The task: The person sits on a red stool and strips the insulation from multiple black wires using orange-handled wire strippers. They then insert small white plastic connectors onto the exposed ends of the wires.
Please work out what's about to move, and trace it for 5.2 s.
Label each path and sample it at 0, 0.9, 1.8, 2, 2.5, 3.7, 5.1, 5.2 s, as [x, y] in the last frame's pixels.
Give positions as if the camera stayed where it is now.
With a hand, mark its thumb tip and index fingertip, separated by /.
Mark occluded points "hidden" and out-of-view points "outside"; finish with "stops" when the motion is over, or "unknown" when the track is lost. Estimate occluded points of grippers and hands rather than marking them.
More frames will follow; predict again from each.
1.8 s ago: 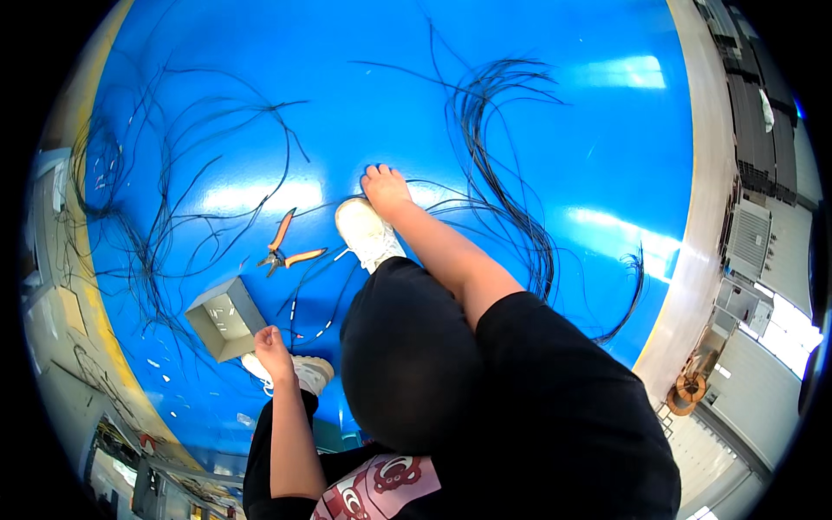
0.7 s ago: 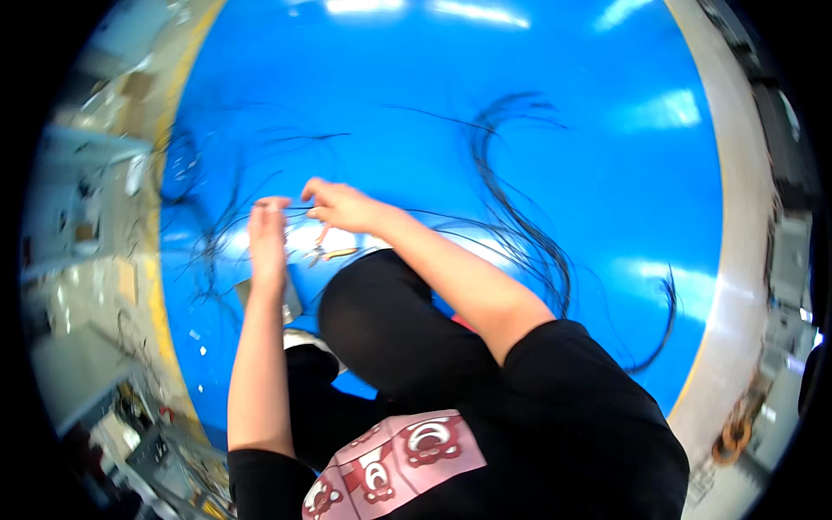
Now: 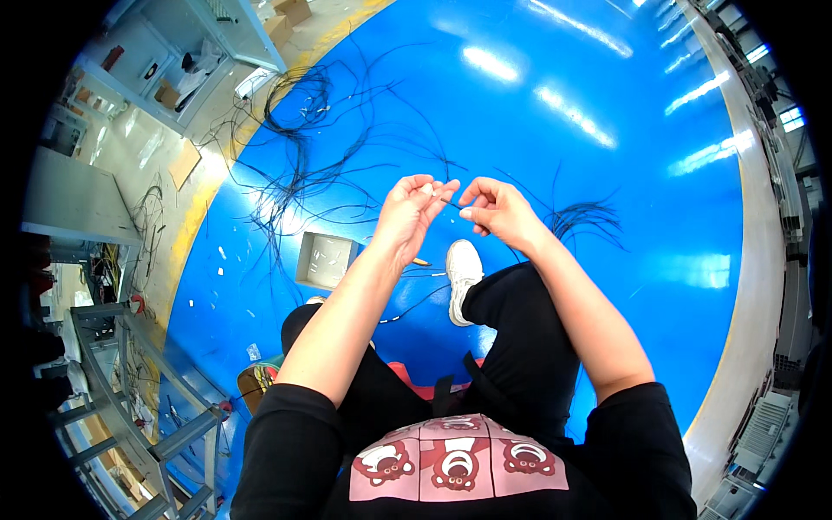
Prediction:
single black wire: [455, 205] [466, 190] [467, 185] [469, 184] [468, 184] [464, 183] stops
small white plastic sleeve: [428, 190] [450, 183] [446, 176] [452, 175] [454, 178] [472, 188] stops
small white plastic sleeve: hidden hidden [431, 201] hidden hidden [431, 191] [444, 175] [448, 173]
left hand: [430, 183]/[434, 177] [440, 172]/[435, 173] [441, 175]/[443, 170] [450, 176]/[452, 173] [456, 179]/[456, 179] [437, 169]/[444, 158] [444, 160]/[442, 139] [447, 163]/[448, 142]
right hand: [463, 213]/[465, 211] [473, 199]/[471, 193] [473, 197]/[467, 185] [475, 194]/[471, 183] stops

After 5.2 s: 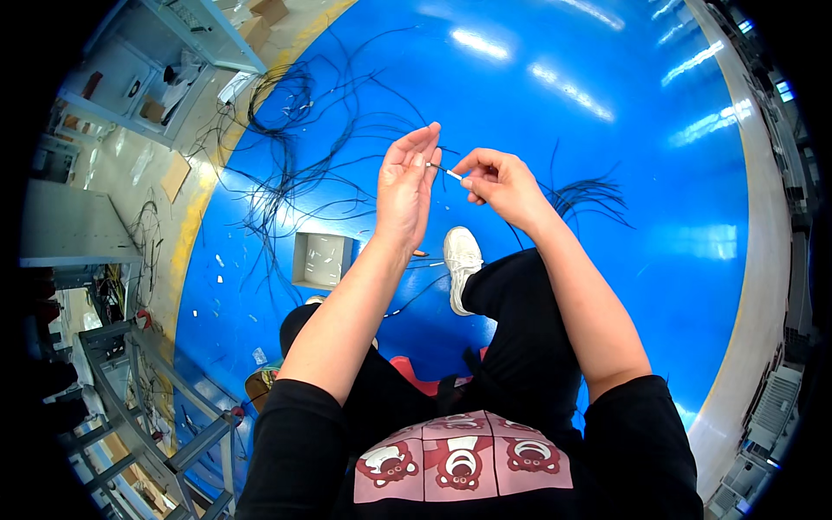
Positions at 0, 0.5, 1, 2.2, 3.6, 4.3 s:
single black wire: [442, 169] [442, 168] [446, 166] [449, 163] [465, 187] [464, 193]
small white plastic sleeve: [455, 175] [455, 175] [458, 173] [463, 169] [469, 188] [465, 192]
small white plastic sleeve: [428, 164] [428, 162] [433, 161] [433, 158] [456, 185] [453, 187]
left hand: [426, 153]/[425, 131] [429, 151]/[428, 127] [418, 148]/[427, 131] [432, 158]/[437, 156] [449, 183]/[448, 185] [444, 183]/[445, 183]

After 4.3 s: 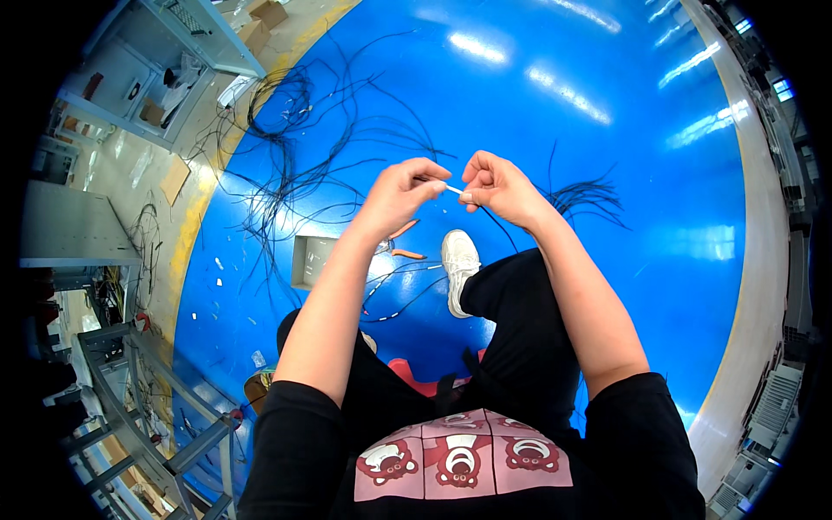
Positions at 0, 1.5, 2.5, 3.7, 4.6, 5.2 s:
single black wire: [463, 194] [403, 220] [412, 293] [406, 292] [411, 300] [411, 300]
left hand: [443, 185]/[444, 184] [353, 213]/[355, 211] [363, 316]/[366, 312] [366, 306]/[368, 299] [348, 236]/[351, 228] [303, 190]/[275, 186]
right hand: [463, 195]/[467, 184] [448, 229]/[453, 238] [484, 265]/[483, 262] [491, 263]/[490, 261] [481, 240]/[477, 238] [443, 197]/[436, 192]

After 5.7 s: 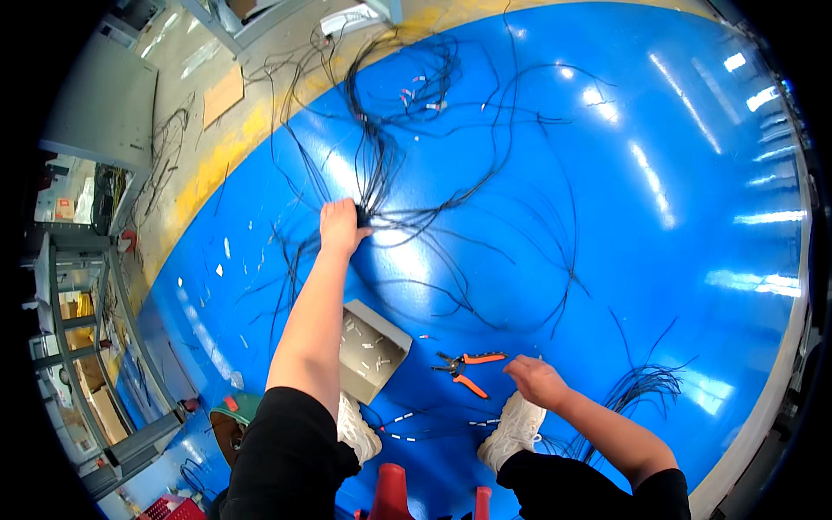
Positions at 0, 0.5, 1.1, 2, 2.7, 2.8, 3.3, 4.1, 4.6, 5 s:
orange-handled wire strippers: [460, 368] [460, 368] [460, 368] [466, 361] [470, 357] [471, 352] [449, 343] [343, 326] [284, 197] [348, 230]
tangled bundle of black wires: [364, 214] [306, 169] [253, 252] [270, 251] stops
black wires with red and white terminals: hidden hidden [271, 363] [297, 395] [276, 354] [266, 353] [278, 337] [297, 321] [273, 300] [282, 300]
left hand: [368, 231]/[352, 204] [280, 177]/[287, 171] [194, 289]/[200, 282] [293, 413]/[290, 395] [275, 372]/[281, 373] [260, 367]/[274, 367] [279, 351]/[287, 353] [291, 336]/[285, 333] [267, 315]/[266, 313] [279, 310]/[275, 310]
right hand: [518, 377]/[511, 372] [517, 363]/[512, 360] [516, 374]/[510, 373] [487, 388]/[491, 353] [492, 375]/[494, 343] [489, 372]/[496, 348] [443, 361]/[446, 346] [334, 352]/[334, 331] [264, 233]/[281, 208] [330, 251]/[347, 232]

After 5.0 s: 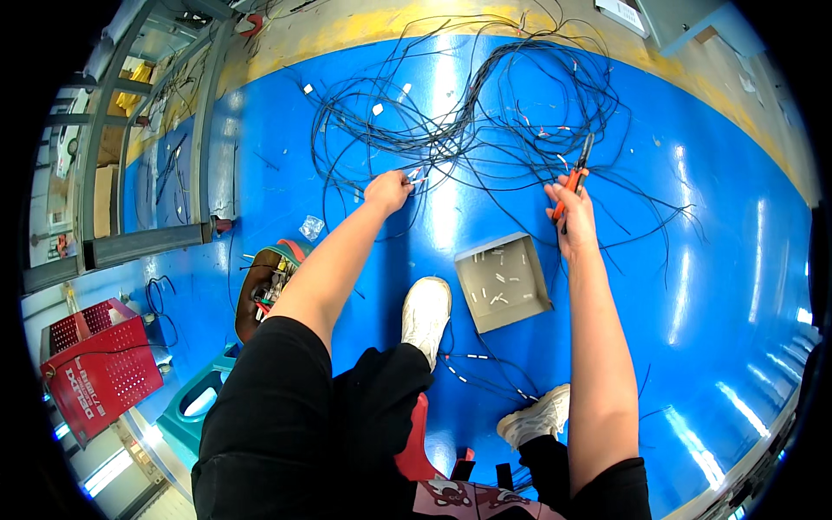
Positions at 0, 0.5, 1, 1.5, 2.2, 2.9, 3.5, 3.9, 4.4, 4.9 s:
orange-handled wire strippers: [575, 179] [559, 287] [583, 277] [617, 310] [562, 316] [551, 316] [557, 322] [554, 321] [649, 307] [680, 448]
black wires with red and white terminals: [415, 178] [411, 185] [532, 272] [584, 300] [578, 301] [559, 301] [560, 301] [562, 289] [282, 206] hidden
left hand: [412, 187]/[404, 183] [402, 199]/[397, 198] [541, 297]/[523, 295] [593, 305]/[580, 307] [583, 305]/[574, 310] [567, 305]/[560, 308] [567, 306]/[559, 310] [571, 293]/[563, 294] [311, 228]/[312, 224] [532, 180]/[530, 166]
right hand: [556, 185]/[563, 177] [536, 293]/[543, 279] [558, 287]/[566, 276] [603, 308]/[608, 304] [557, 334]/[564, 317] [541, 330]/[540, 331] [549, 337]/[547, 330] [544, 335]/[544, 328] [634, 332]/[642, 317] [637, 477]/[663, 430]

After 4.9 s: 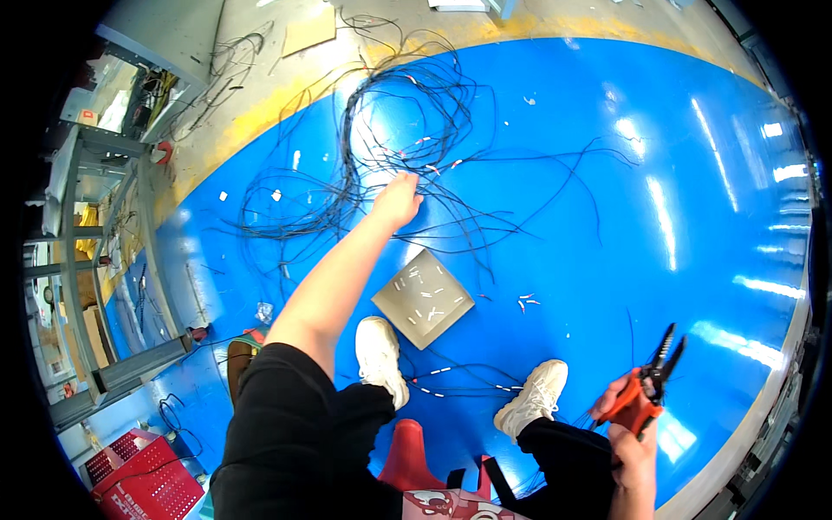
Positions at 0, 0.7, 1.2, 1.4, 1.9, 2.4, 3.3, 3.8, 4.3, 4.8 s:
orange-handled wire strippers: [645, 389] [690, 361] [689, 363] [690, 363] [695, 368] [715, 381] [542, 208] [556, 213] [570, 221] [582, 223]
black wires with red and white terminals: [413, 151] [411, 154] [407, 147] [430, 137] [462, 154] [458, 155] [540, 216] [552, 231] [556, 238] [564, 243]
left hand: [417, 199]/[411, 189] [418, 161]/[398, 153] [408, 151]/[402, 148] [423, 142]/[421, 138] [451, 163]/[454, 155] [444, 160]/[445, 155] [524, 204]/[513, 200] [521, 226]/[527, 197] [524, 230]/[518, 229] [530, 233]/[526, 234]
right hand: [610, 434]/[621, 377] [671, 396]/[664, 361] [671, 393]/[665, 358] [668, 391]/[664, 363] [676, 403]/[667, 368] [692, 419]/[681, 379] [508, 225]/[523, 207] [522, 224]/[538, 206] [538, 230]/[548, 216] [550, 231]/[560, 222]

